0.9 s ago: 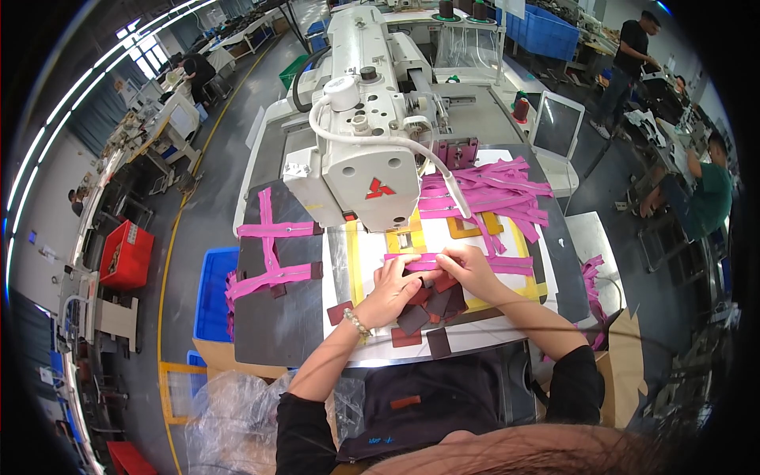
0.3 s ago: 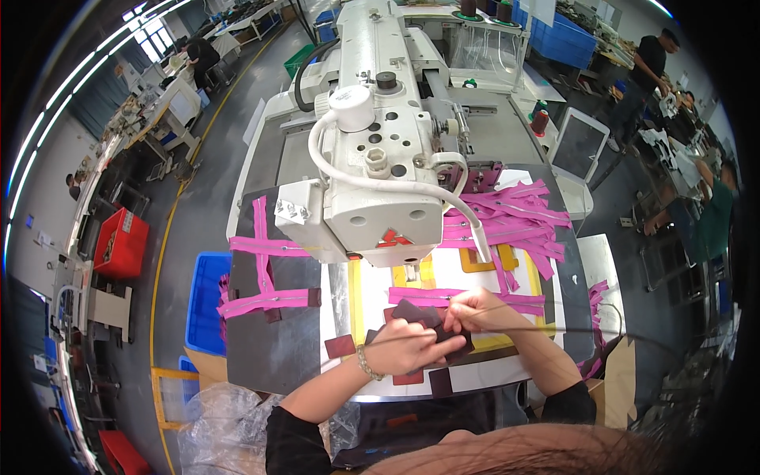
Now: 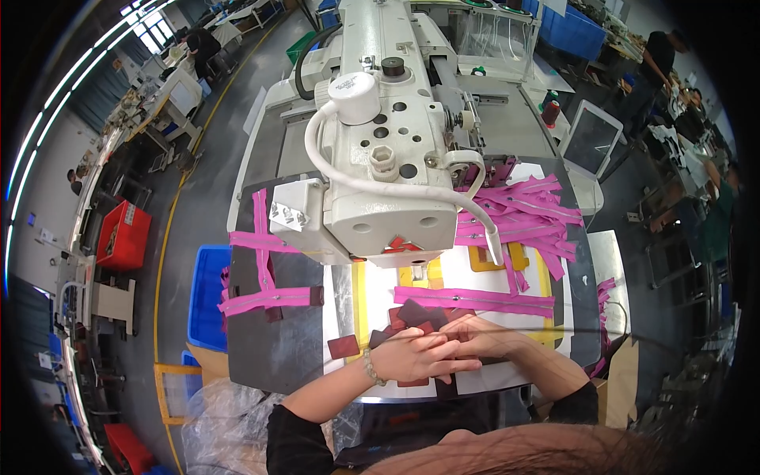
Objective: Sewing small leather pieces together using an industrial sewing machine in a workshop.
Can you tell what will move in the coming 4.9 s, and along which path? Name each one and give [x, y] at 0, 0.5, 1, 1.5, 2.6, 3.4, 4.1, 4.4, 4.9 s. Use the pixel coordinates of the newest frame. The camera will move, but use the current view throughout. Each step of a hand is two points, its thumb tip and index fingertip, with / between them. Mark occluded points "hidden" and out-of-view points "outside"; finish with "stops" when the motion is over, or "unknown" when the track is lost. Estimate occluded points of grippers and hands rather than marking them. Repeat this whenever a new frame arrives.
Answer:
small dark red-brown leather piece: hidden [441, 317] [437, 324] [432, 316] [430, 312] [432, 315] [431, 310] [432, 324] [419, 271]
left hand: [451, 370]/[482, 360] [438, 348]/[443, 329] [433, 344]/[436, 334] [428, 323]/[420, 324] [427, 317]/[415, 322] [429, 317]/[414, 321] [433, 315]/[414, 325] [432, 332]/[414, 330] [416, 313]/[415, 292]
right hand: [438, 351]/[436, 354] [446, 321]/[452, 325] [442, 331]/[445, 335] [438, 327]/[434, 322] [435, 323]/[433, 317] [441, 318]/[440, 321] [440, 313]/[439, 316] [439, 327]/[444, 325] [422, 265]/[429, 275]

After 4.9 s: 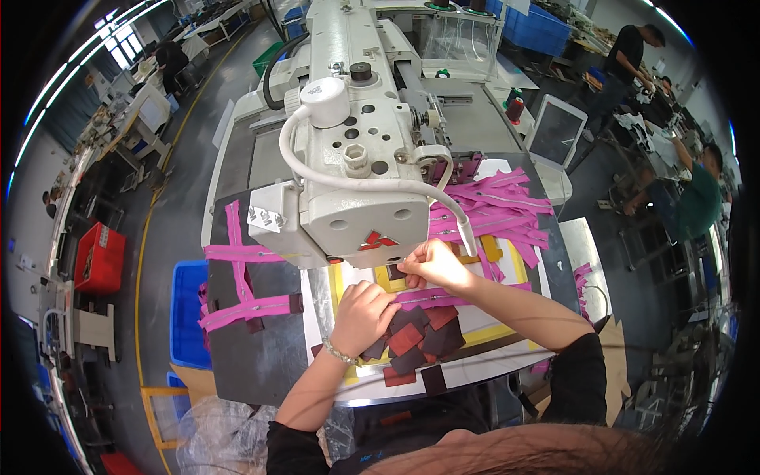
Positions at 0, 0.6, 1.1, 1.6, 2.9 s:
left hand: [397, 312]/[395, 292] [402, 300]/[394, 271] [392, 300]/[391, 267] [388, 302]/[388, 269] [385, 301]/[386, 269]
right hand: [399, 264]/[407, 274] [398, 265]/[409, 274] [429, 282]/[410, 274] [431, 285]/[408, 278] [478, 219]/[479, 209]

